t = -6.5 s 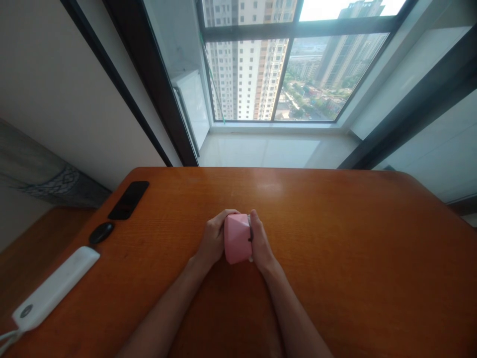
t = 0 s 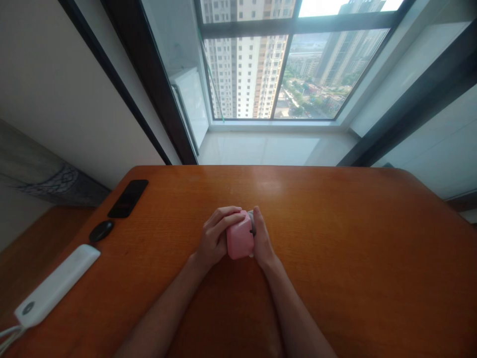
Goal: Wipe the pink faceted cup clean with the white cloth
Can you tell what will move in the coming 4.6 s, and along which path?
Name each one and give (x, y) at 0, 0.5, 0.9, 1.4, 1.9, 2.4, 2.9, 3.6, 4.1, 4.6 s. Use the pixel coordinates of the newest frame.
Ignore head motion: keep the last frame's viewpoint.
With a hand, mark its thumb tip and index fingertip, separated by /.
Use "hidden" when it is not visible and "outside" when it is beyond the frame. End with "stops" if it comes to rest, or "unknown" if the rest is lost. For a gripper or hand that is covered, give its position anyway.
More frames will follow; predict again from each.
left hand: (231, 226)/(244, 217) (228, 220)/(238, 210) (229, 225)/(242, 217) (227, 222)/(237, 211) (229, 219)/(241, 213) (226, 224)/(238, 213) (230, 216)/(239, 213) (229, 219)/(241, 215) (228, 227)/(240, 218) (230, 216)/(240, 214)

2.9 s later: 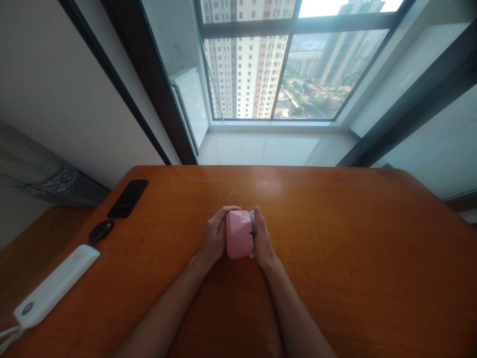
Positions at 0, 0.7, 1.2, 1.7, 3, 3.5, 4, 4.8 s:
left hand: (230, 216)/(240, 213) (230, 219)/(241, 215) (228, 227)/(241, 219) (231, 216)/(240, 215) (232, 229)/(243, 221) (231, 218)/(239, 215) (230, 222)/(241, 216) (233, 230)/(245, 219)

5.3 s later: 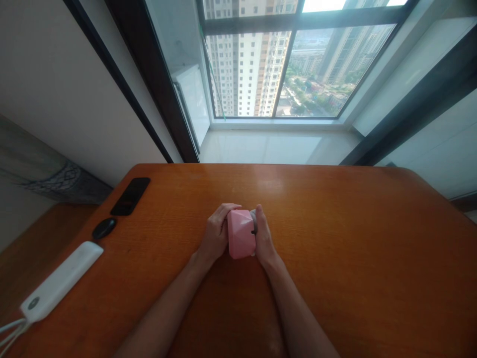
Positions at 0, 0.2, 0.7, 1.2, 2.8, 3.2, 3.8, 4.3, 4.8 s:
left hand: (230, 215)/(240, 208) (231, 225)/(242, 215) (232, 217)/(240, 211) (231, 219)/(243, 212) (232, 218)/(242, 212) (230, 217)/(239, 207) (236, 216)/(242, 211) (235, 223)/(246, 216) (233, 216)/(241, 209)

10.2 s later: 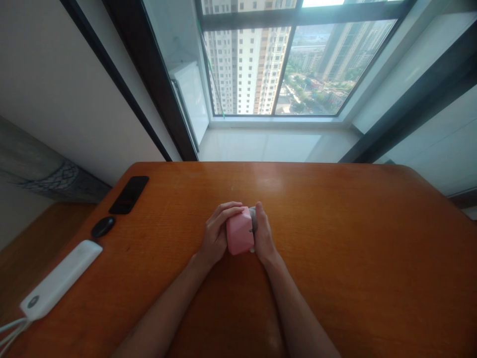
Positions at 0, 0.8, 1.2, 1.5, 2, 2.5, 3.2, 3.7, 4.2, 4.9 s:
left hand: (233, 219)/(243, 212) (233, 221)/(243, 212) (234, 213)/(241, 209) (231, 215)/(239, 206) (233, 214)/(241, 209) (229, 218)/(241, 212) (229, 214)/(238, 207) (232, 212)/(241, 209) (229, 214)/(236, 204) (230, 212)/(237, 205)

